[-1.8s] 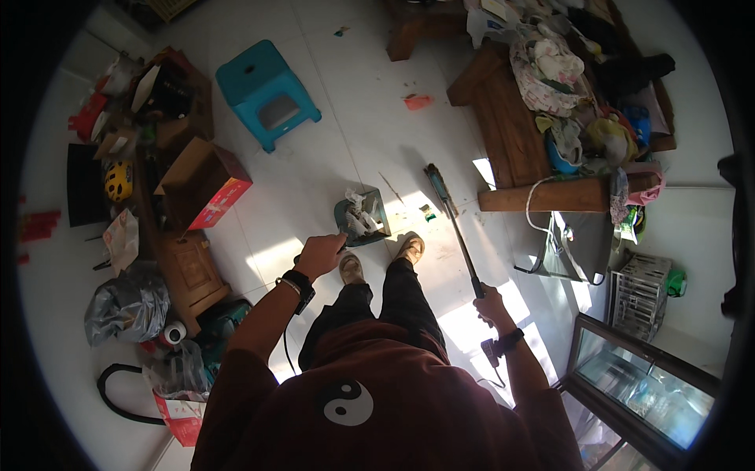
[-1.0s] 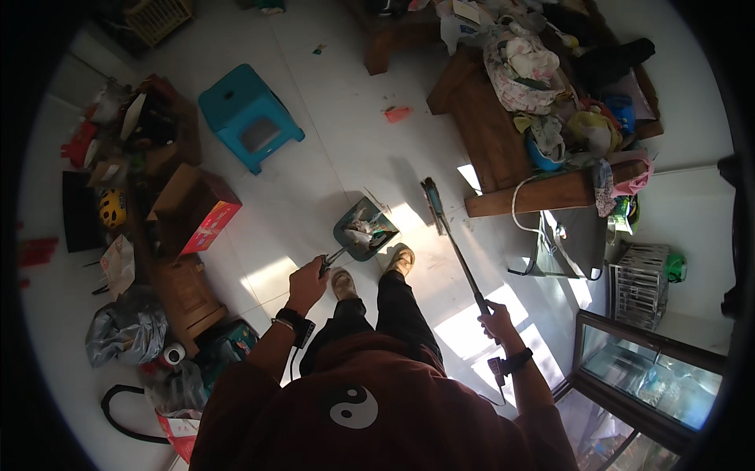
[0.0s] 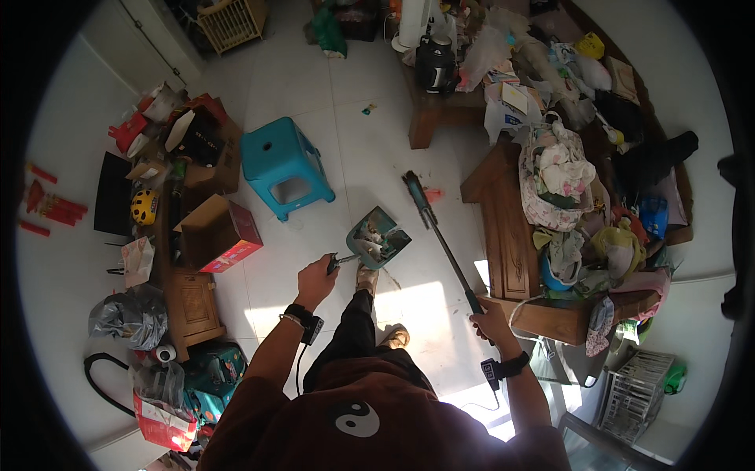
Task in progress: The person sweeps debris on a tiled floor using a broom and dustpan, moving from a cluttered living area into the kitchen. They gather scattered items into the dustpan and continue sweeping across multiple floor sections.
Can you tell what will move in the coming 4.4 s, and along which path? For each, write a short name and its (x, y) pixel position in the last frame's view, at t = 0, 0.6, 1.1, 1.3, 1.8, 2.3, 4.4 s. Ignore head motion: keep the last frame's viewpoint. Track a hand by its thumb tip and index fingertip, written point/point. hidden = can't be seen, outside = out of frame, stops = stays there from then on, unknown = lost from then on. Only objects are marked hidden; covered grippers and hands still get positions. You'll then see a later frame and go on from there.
teal broom with metal handle: (441, 238) (404, 206) (430, 148) (451, 145) (369, 93) (373, 61) (353, 60)
teal long-handled dustpan: (377, 239) (373, 173) (356, 130) (351, 106) (322, 58) (288, 34) (283, 22)
red wrapper: (433, 194) (395, 217) (372, 178) (364, 154) (341, 108) (308, 81) (294, 57)
left hand: (338, 268)/(332, 257) (374, 196)/(370, 190) (336, 158)/(330, 153) (327, 134)/(319, 131) (295, 89)/(286, 92) (264, 61)/(257, 63) (241, 26)/(239, 28)
right hand: (472, 318)/(473, 302) (419, 255)/(421, 253) (485, 205)/(482, 201) (482, 178)/(483, 178) (396, 103)/(398, 103) (375, 73)/(377, 72) (328, 71)/(342, 72)

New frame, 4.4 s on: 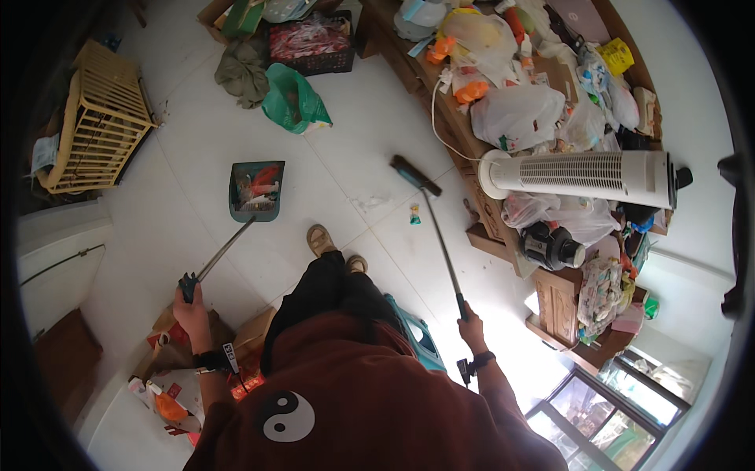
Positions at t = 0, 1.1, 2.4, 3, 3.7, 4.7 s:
teal broom with metal handle: (438, 232) (478, 269) (440, 324) (483, 329) (368, 240) (302, 250)
teal long-handled dustpan: (256, 194) (337, 233) (356, 231) (354, 237) (265, 228) (273, 219)
red wrapper: (265, 178) (351, 222) (371, 221) (367, 226) (277, 227) (274, 225)
left hand: (196, 284)/(192, 283) (231, 306)/(224, 300) (251, 276)/(245, 270) (249, 287)/(242, 279) (212, 274)/(207, 257) (257, 246)/(260, 229)
right hand: (461, 319)/(466, 300) (467, 306)/(472, 292) (432, 392)/(432, 382) (461, 373)/(462, 370) (343, 296)/(348, 290) (329, 333)/(339, 314)

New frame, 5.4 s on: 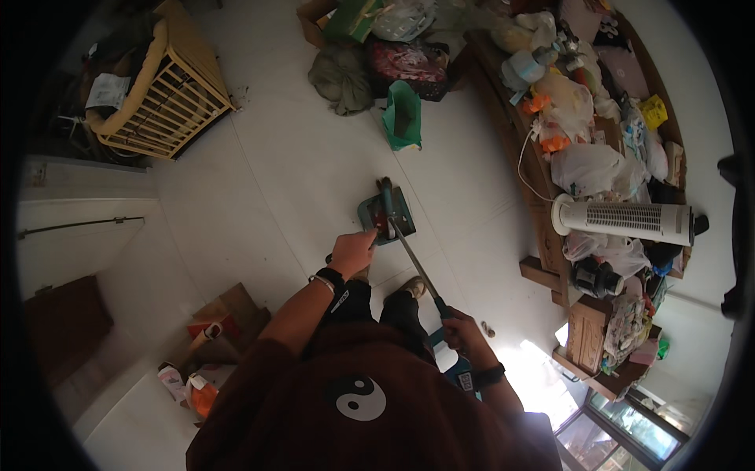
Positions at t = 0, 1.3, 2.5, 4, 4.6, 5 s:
teal broom with metal handle: (409, 250) (256, 105) (241, 55) (227, 25) outside (242, 2)
teal long-handled dustpan: (386, 218) (183, 187) (201, 153) (193, 121) (213, 78) (228, 61)
red wrapper: (380, 221) (184, 176) (199, 148) (190, 118) (209, 79) (224, 62)
crumpled tan scrap: hidden hidden hidden (202, 30) outside outside
left hand: (375, 247)/(375, 231) (180, 265)/(179, 273) (188, 218)/(187, 227) (177, 165)/(176, 175) (208, 98)/(210, 99) (216, 78)/(217, 81)
right hand: (446, 322)/(442, 310) (276, 127)/(281, 124) (290, 27)/(290, 29) outside outside outside

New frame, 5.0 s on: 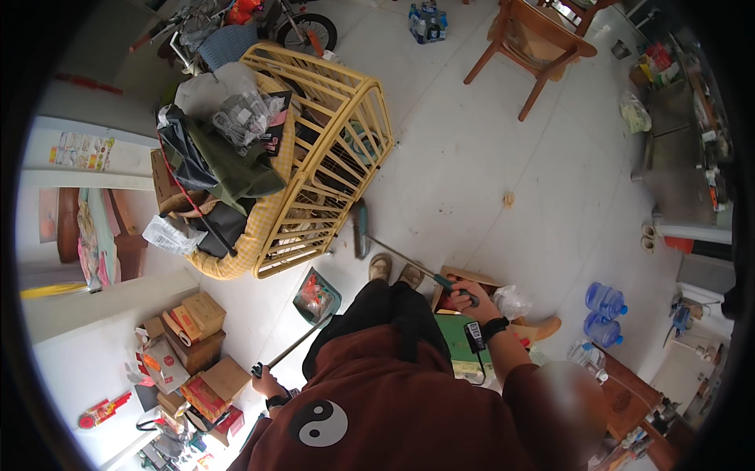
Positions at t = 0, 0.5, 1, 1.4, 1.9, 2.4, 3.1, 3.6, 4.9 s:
teal broom with metal handle: (399, 254) (451, 205) (477, 180) (487, 151) (480, 138) (408, 78) (442, 99) (487, 113) (366, 251)
teal long-handled dustpan: (316, 298) (323, 289) (337, 266) (359, 264) (404, 233) (412, 195) (453, 183) (469, 218) (447, 252)
red wrapper: (315, 291) (320, 283) (333, 263) (354, 259) (396, 224) (405, 184) (441, 175) (458, 209) (439, 244)
left hand: (264, 365)/(263, 367) (279, 356)/(279, 358) (297, 339)/(300, 343) (351, 343)/(354, 346) (418, 323)/(420, 326) (466, 283)/(462, 292) (514, 257)/(509, 266) (538, 261)/(532, 271) (554, 278)/(547, 285)
right hand: (458, 285)/(457, 288) (487, 273)/(489, 277) (528, 227)/(535, 235) (544, 201)/(539, 205) (551, 175)/(552, 176) (457, 97)/(459, 95) (521, 103)/(514, 96) (557, 94)/(555, 90) (425, 200)/(409, 205)

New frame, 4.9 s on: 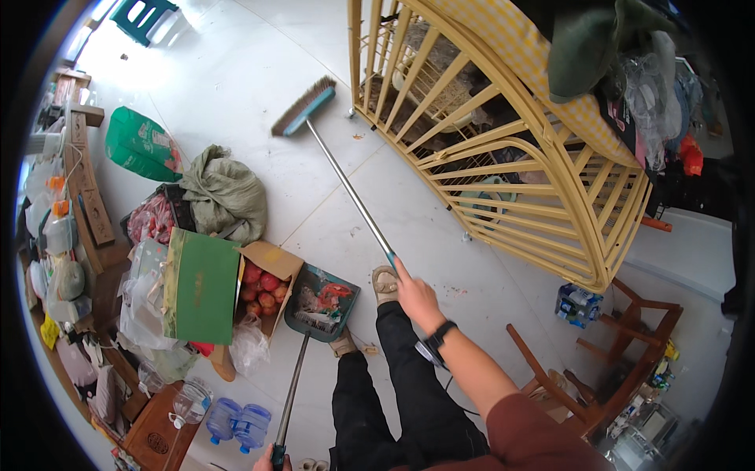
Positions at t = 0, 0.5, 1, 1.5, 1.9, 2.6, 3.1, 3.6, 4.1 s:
teal broom with metal handle: (342, 177) (392, 273) (301, 182) (389, 318) (358, 275) (401, 405) (450, 409) (420, 409) (383, 440)
teal long-handled dustpan: (321, 304) (328, 302) (316, 309) (304, 356) (300, 372) (316, 453) outside (308, 466) (299, 464)
red wrapper: (334, 293) (341, 291) (330, 298) (318, 349) (313, 367) (330, 450) (330, 470) (320, 464) (309, 461)
left hand: (286, 459)/(276, 450) (283, 453)/(272, 443) (291, 461)/(281, 456) outside outside/(262, 466) outside outside outside outside
right hand: (402, 284)/(399, 258) (478, 398)/(475, 377) (374, 269)/(366, 244) (453, 422)/(455, 402) (398, 366)/(403, 344) (406, 467)/(413, 456) (432, 451)/(443, 441) (397, 450)/(409, 439) outside

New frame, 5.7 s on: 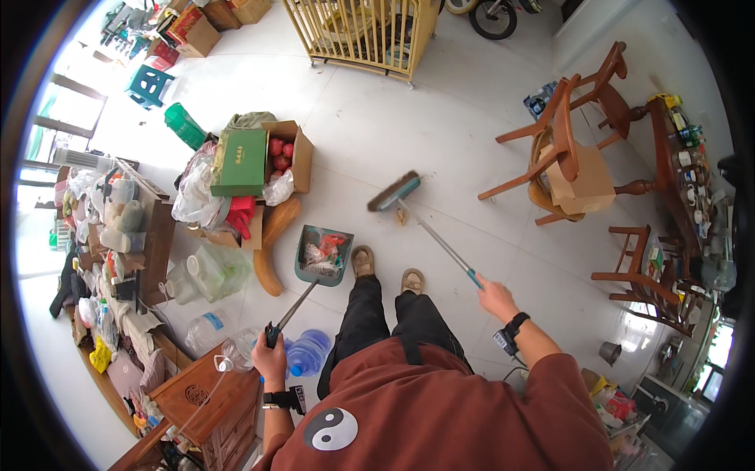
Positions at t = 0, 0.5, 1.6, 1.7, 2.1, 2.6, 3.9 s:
teal broom with metal handle: (429, 231) (433, 233) (392, 257) (395, 256) (429, 222) (387, 272) (512, 332)
teal long-handled dustpan: (323, 257) (354, 251) (357, 240) (356, 240) (343, 249) (353, 244) (474, 276)
red wrapper: (332, 244) (366, 245) (366, 238) (364, 240) (355, 247) (354, 251) (486, 280)
left hand: (280, 335)/(268, 327) (305, 307)/(298, 294) (343, 275)/(340, 263) (339, 275)/(336, 263) (319, 290)/(314, 277) (330, 286)/(327, 272) (409, 276)/(411, 260)
right hand: (480, 289)/(476, 272) (447, 300)/(449, 285) (432, 332)/(437, 318) (450, 331)/(452, 315) (459, 284)/(461, 277) (445, 344)/(444, 330) (474, 403)/(477, 399)

